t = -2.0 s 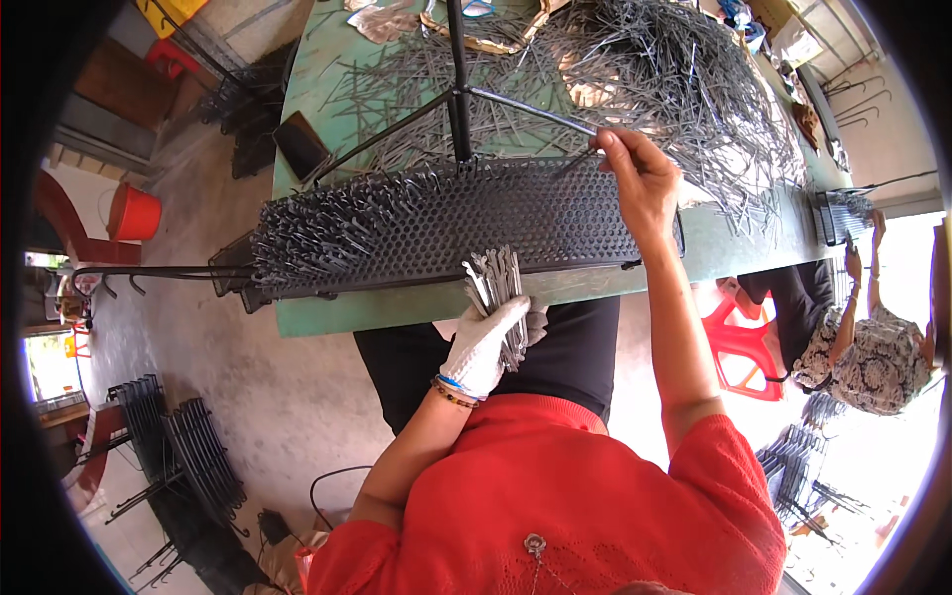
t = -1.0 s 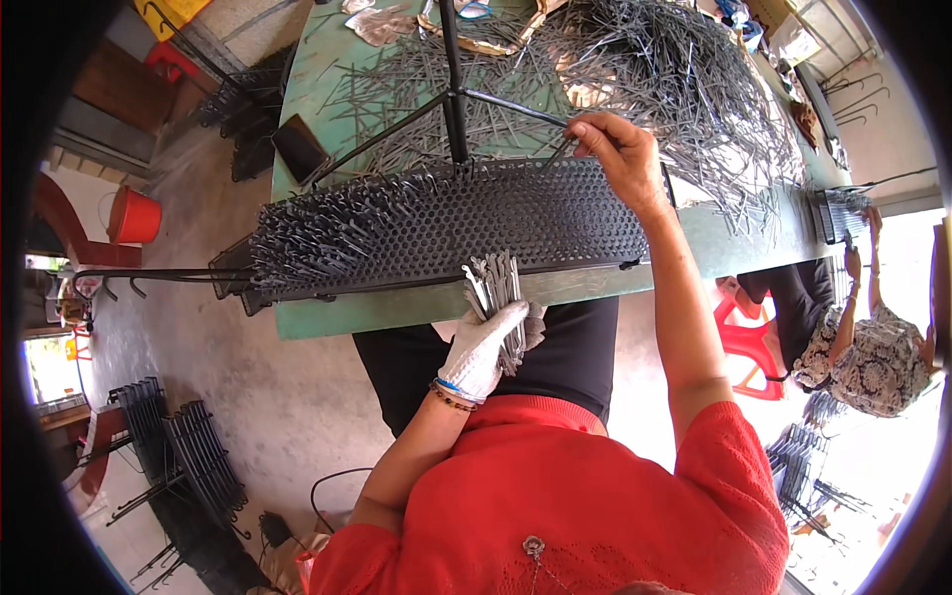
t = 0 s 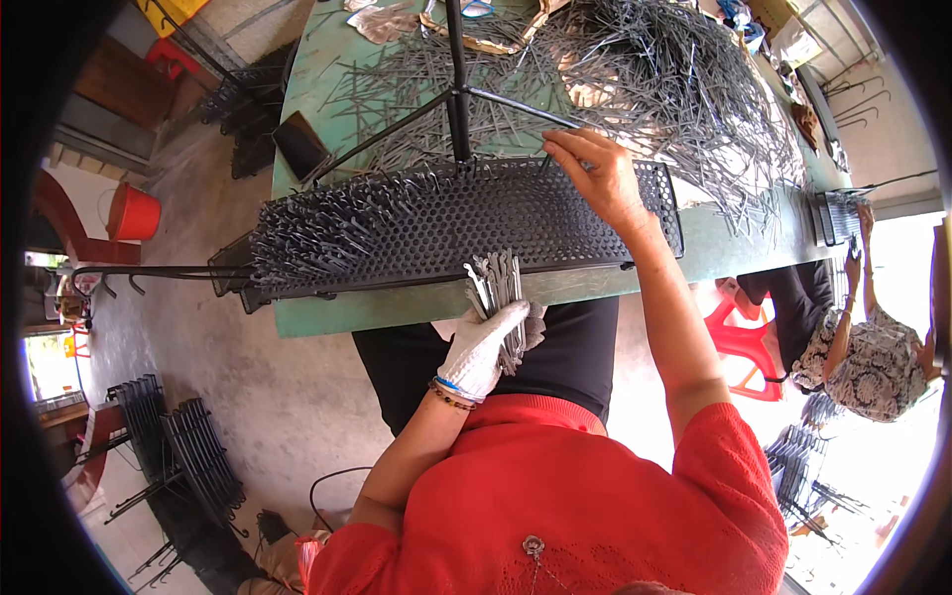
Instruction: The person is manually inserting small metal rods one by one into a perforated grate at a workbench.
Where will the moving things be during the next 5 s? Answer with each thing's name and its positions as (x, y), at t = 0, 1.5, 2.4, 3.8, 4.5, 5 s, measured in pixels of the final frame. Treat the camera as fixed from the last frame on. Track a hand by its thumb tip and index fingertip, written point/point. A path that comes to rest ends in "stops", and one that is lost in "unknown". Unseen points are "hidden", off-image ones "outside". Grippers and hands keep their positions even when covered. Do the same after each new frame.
bundle of gray metal rods: (500, 295) (498, 290) (495, 294) (494, 293) (486, 294) (477, 297)
few thin metal rods: hidden (530, 271) (572, 150) (555, 155) hidden hidden
left hand: (520, 308)/(525, 300) (519, 299)/(528, 295) (517, 307)/(522, 300) (515, 304)/(520, 292) (509, 303)/(518, 296) (497, 304)/(505, 298)
right hand: (553, 151)/(551, 137) (526, 252)/(527, 254) (579, 134)/(579, 122) (562, 159)/(559, 140) (498, 265)/(505, 252) (507, 247)/(507, 253)

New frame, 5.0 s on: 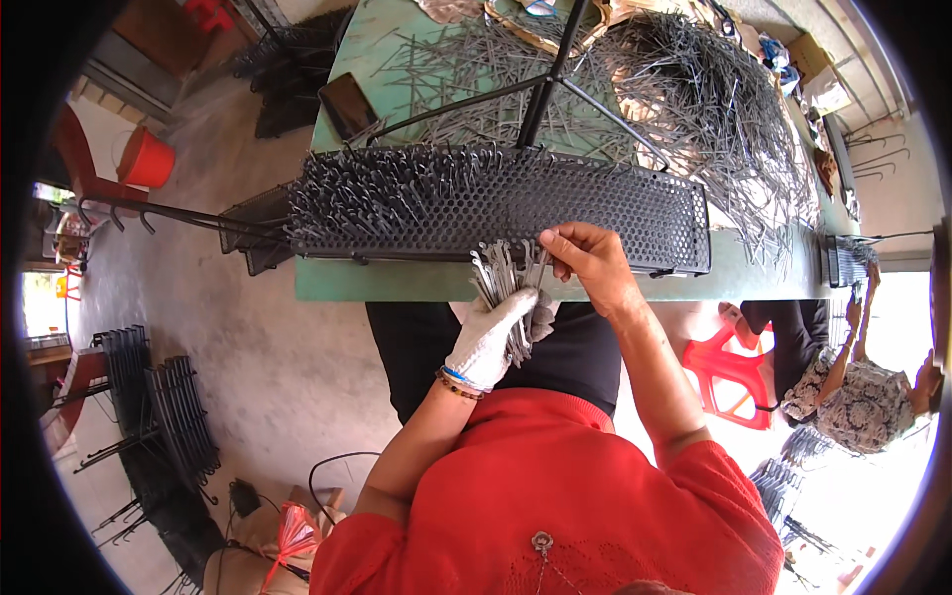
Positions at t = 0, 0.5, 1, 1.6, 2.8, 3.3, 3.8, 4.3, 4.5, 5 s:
thin metal rod: (541, 263) (581, 182) (542, 146) hidden hidden hidden hidden hidden hidden hidden
few thin metal rods: hidden hidden hidden hidden (566, 153) (554, 151) (559, 149) (544, 149) (537, 147) (557, 144)
right hand: (545, 237)/(542, 243) (589, 165)/(585, 159) (554, 136)/(557, 121) (552, 168)/(555, 155) (574, 138)/(575, 128) (564, 134)/(567, 125) (571, 138)/(573, 128) (554, 155)/(552, 134) (551, 153)/(545, 135) (564, 144)/(562, 127)

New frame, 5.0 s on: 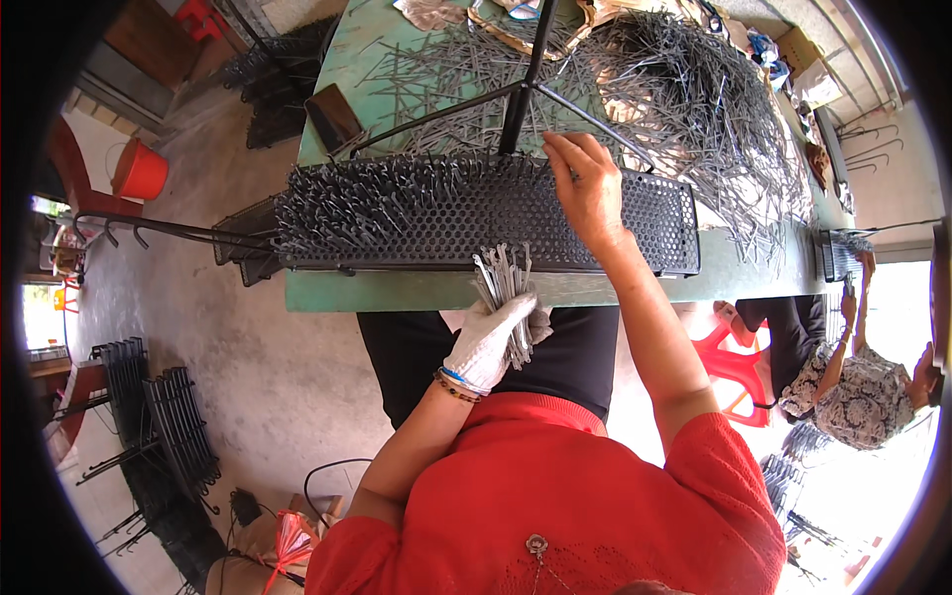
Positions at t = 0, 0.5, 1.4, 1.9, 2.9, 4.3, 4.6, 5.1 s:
thin metal rod: hidden hidden hidden (528, 263) (541, 158) hidden hidden hidden
right hand: (550, 153)/(548, 136) (546, 161)/(539, 142) (552, 168)/(535, 140) (530, 245)/(533, 243) (552, 158)/(554, 141) (565, 154)/(565, 141) (558, 182)/(562, 173) (558, 216)/(557, 223)

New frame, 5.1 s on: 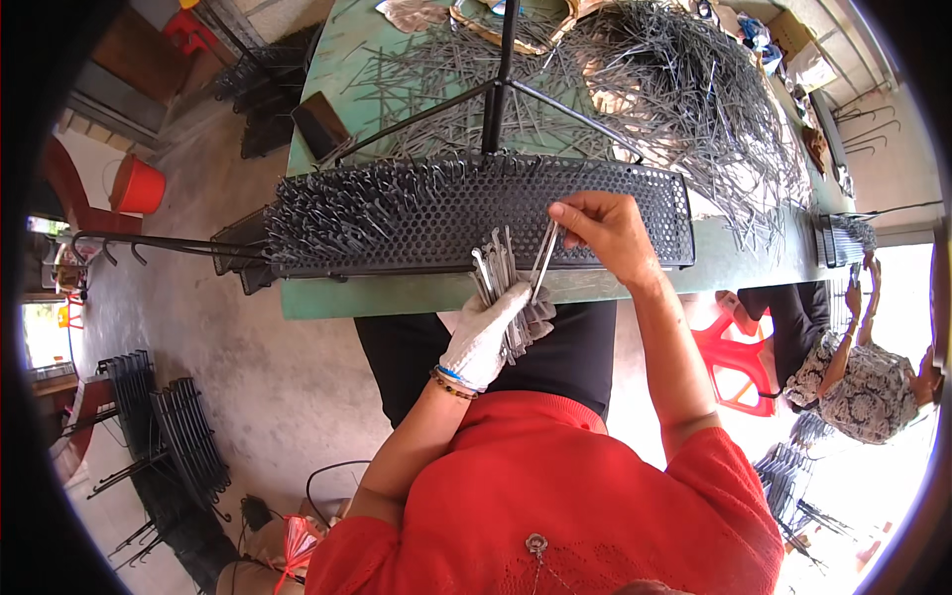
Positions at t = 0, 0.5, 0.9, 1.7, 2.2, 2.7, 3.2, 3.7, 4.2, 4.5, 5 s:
few thin metal rods: (544, 254) (543, 265) (578, 161) (569, 159) (558, 159) hidden hidden hidden hidden hidden hidden
few thin metal rods: hidden hidden hidden hidden hidden hidden hidden (567, 234) (579, 160) stops
right hand: (549, 213)/(550, 220) (552, 227)/(548, 230) (596, 147)/(591, 137) (583, 145)/(577, 137) (563, 156)/(561, 142) (569, 151)/(573, 143) (543, 202)/(549, 189) (583, 195)/(580, 194) (596, 144)/(600, 134) (591, 147)/(592, 134) (600, 148)/(600, 141)

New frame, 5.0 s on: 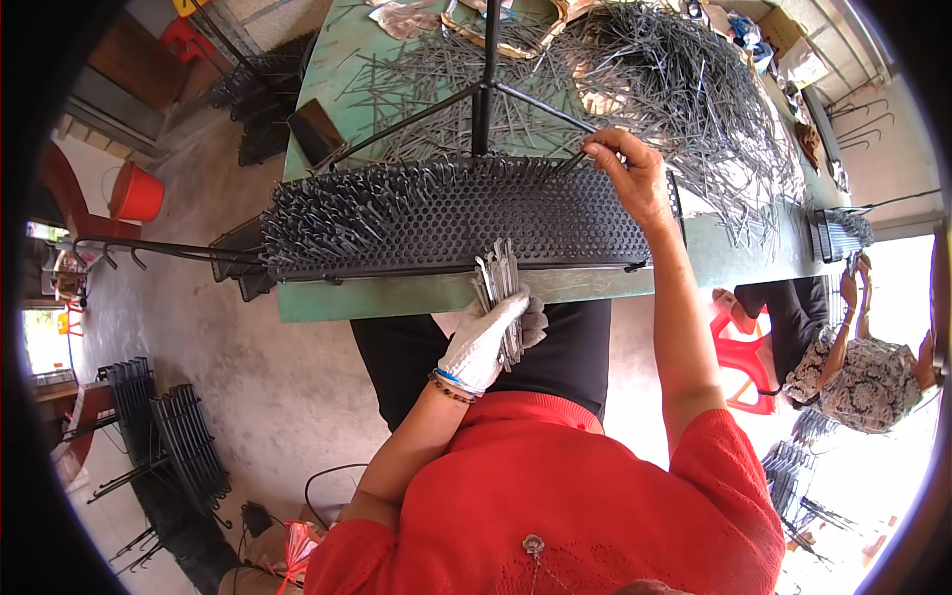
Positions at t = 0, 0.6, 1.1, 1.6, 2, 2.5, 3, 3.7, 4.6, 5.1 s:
bundle of gray metal rods: (501, 286) (498, 289) (497, 288) (503, 284) (497, 284) (489, 278) (482, 279) stops
few thin metal rods: hidden hidden hidden hidden hidden hidden (503, 253) (508, 187) (483, 162) (479, 163)
left hand: (519, 297)/(526, 292) (511, 300)/(526, 284) (511, 304)/(526, 284) (518, 300)/(527, 294) (512, 295)/(523, 293) (513, 291)/(520, 291) (505, 290)/(511, 288) stops
right hand: (591, 149)/(591, 142) (572, 160)/(573, 142) (578, 155)/(580, 142) (581, 155)/(586, 147) (582, 157)/(587, 150) (512, 234)/(516, 226) (503, 236)/(502, 235) (534, 151)/(530, 147) (501, 140)/(502, 131) (495, 142)/(496, 133)

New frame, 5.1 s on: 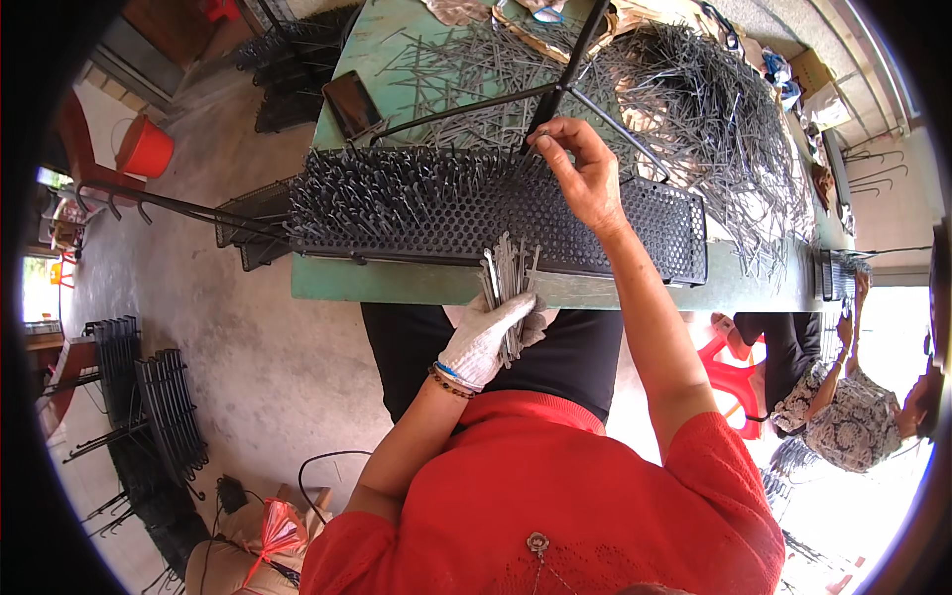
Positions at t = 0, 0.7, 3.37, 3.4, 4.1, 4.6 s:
thin metal rod: hidden hidden hidden hidden (531, 280) (544, 157)
right hand: (541, 143)/(542, 135) (540, 141)/(540, 135) (527, 163)/(525, 148) (527, 163)/(526, 148) (533, 234)/(531, 233) (553, 145)/(556, 128)

